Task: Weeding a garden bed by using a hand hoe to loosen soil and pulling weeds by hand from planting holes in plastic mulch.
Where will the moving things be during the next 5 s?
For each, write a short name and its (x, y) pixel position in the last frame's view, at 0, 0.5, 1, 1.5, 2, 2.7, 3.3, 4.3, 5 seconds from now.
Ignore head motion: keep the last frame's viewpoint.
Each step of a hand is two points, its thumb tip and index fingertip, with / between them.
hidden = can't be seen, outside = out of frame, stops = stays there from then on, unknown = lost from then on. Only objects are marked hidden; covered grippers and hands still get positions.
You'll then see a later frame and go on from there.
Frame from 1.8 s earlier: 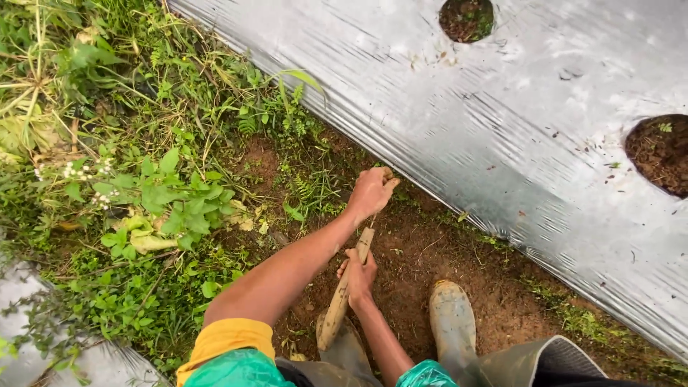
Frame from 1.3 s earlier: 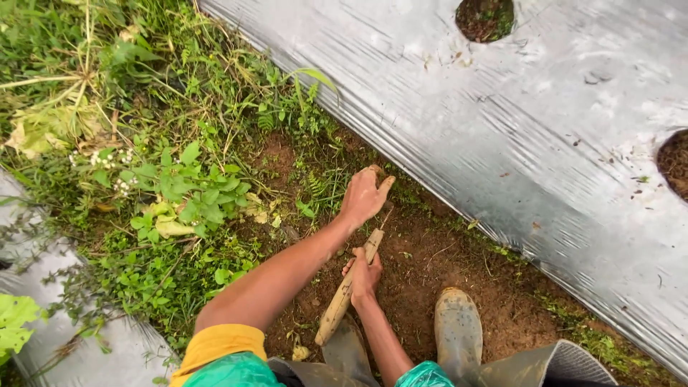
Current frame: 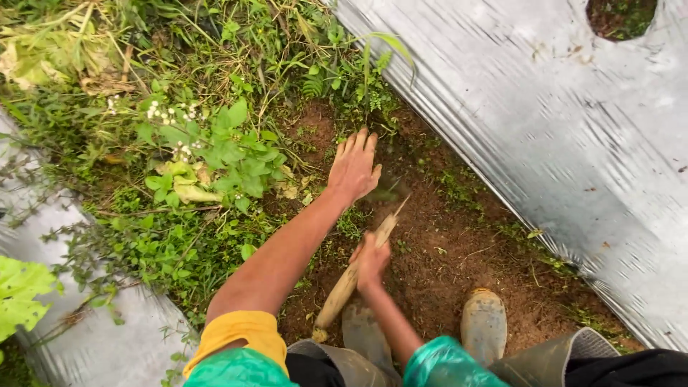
hand hoe with wooden handle: (376, 241) (379, 242) (368, 257) (389, 236) (397, 228) (412, 223) (399, 226) (408, 221) (400, 229)
left hand: (378, 166)/(372, 137) (353, 196)/(353, 180) (332, 207)/(332, 210) (350, 194)/(349, 186) (360, 191)/(352, 187) (350, 187)/(346, 195) (355, 191)/(350, 193) stops
right hand: (366, 235)/(366, 240) (365, 237)/(365, 240) (359, 254)/(357, 259) (377, 233)/(377, 239) (386, 230)/(388, 233) (398, 219)/(399, 221) (387, 229)/(391, 231) (394, 225)/(397, 229) (387, 235)/(391, 235)

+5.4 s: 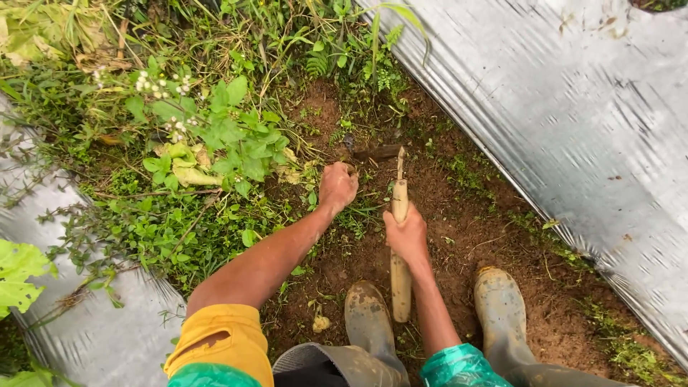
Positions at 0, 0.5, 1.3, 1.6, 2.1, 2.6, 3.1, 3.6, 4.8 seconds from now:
hand hoe with wooden handle: (400, 209) (417, 206) (416, 207) (406, 214) (420, 208) (419, 210) (393, 221) (426, 216) (363, 244)
left hand: (355, 178)/(352, 178) (355, 178)/(354, 179) (355, 178)/(354, 181) (353, 178)/(350, 180) (352, 179)/(349, 180) (353, 179)/(350, 180) (345, 181)/(343, 187) (339, 189)/(334, 184) (336, 196)/(339, 197)
right hand: (387, 215)/(391, 215) (404, 209)/(406, 208) (404, 213)/(406, 209) (396, 222)/(399, 219) (407, 212)/(409, 212) (402, 215)/(402, 216) (378, 232)/(385, 230) (409, 210)/(410, 213) (343, 246)/(344, 248)

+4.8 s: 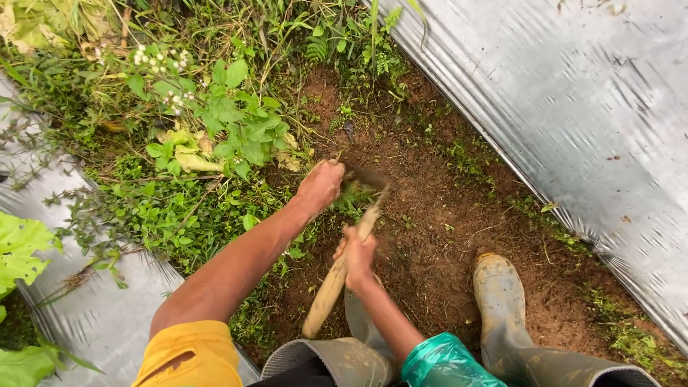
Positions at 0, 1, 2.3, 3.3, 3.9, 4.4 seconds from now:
hand hoe with wooden handle: (363, 229) (374, 229) (381, 237) (369, 222) (385, 233) (367, 230)
left hand: (337, 182)/(341, 183) (349, 198)/(350, 173) (315, 227)/(323, 221) (317, 258)/(317, 265) (325, 230)/(326, 220) (332, 208)/(323, 184)
right hand: (344, 231)/(345, 233) (358, 224)/(360, 230) (371, 226)/(368, 234) (355, 220)/(358, 226) (369, 227)/(374, 234) (355, 227)/(356, 229)

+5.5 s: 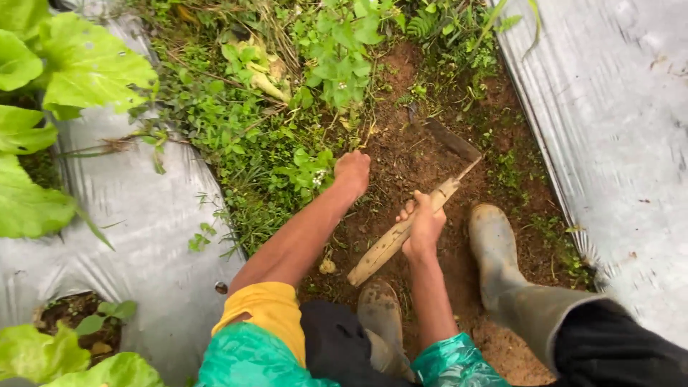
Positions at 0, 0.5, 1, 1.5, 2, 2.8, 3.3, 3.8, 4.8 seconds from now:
hand hoe with wooden handle: (428, 204) (374, 235) (425, 190) (385, 205) (361, 227) (428, 198) (442, 211) (405, 227) (400, 224)
left hand: (354, 178)/(356, 177) (371, 159)/(370, 145) (346, 166)/(340, 144) (341, 184)/(341, 185) (314, 202)/(316, 201) (377, 164)/(368, 168) (336, 160)/(342, 167) (356, 207)/(376, 184) (365, 214)/(382, 187)
right hand: (415, 193)/(418, 200) (359, 230)/(361, 236) (412, 179)/(416, 185) (372, 200)/(373, 206) (347, 223)/(348, 228) (415, 212)/(421, 215) (433, 195)/(432, 200) (395, 213)/(395, 218) (391, 215)/(393, 220)

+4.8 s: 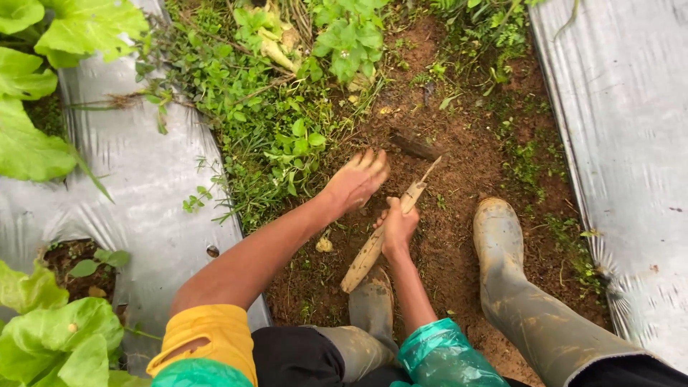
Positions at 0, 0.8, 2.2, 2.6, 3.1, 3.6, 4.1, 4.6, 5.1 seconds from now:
hand hoe with wooden handle: (398, 211) (366, 229) (381, 211) (374, 220) (376, 216) (370, 215) (370, 215) (379, 208) (376, 213)
left hand: (361, 196)/(382, 169) (329, 178)/(332, 172) (343, 187)/(345, 185) (338, 189)/(340, 189) (331, 194)/(335, 189) (331, 193)/(333, 191) (346, 180)/(337, 149) (331, 187)/(331, 177) (325, 179)/(324, 185)
right hand: (390, 200)/(392, 205) (351, 225)/(352, 229) (367, 203)/(367, 209) (360, 214)/(362, 220) (362, 209)/(361, 213) (355, 209)/(352, 214) (354, 206)/(354, 213) (363, 201)/(361, 205) (362, 202)/(361, 207)

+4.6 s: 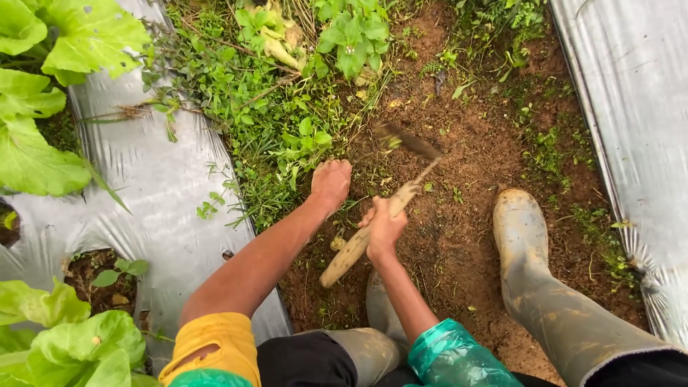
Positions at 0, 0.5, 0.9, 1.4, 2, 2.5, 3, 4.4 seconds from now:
hand hoe with wooden handle: (393, 205) (390, 211) (382, 216) (367, 226) (383, 228) (405, 203) (386, 215) (370, 205)
left hand: (343, 185)/(343, 175) (337, 178)/(337, 184) (326, 180)/(326, 181) (364, 167)/(354, 159) (336, 164)/(349, 154) (340, 175)/(346, 154) (333, 177)/(336, 162) (337, 158)/(327, 136)
right hand: (376, 199)/(374, 204) (375, 200)/(374, 205) (362, 210)/(364, 214) (353, 227)/(352, 232) (369, 222)/(370, 227) (394, 189)/(392, 194) (374, 208)/(371, 210) (355, 204)/(355, 207)

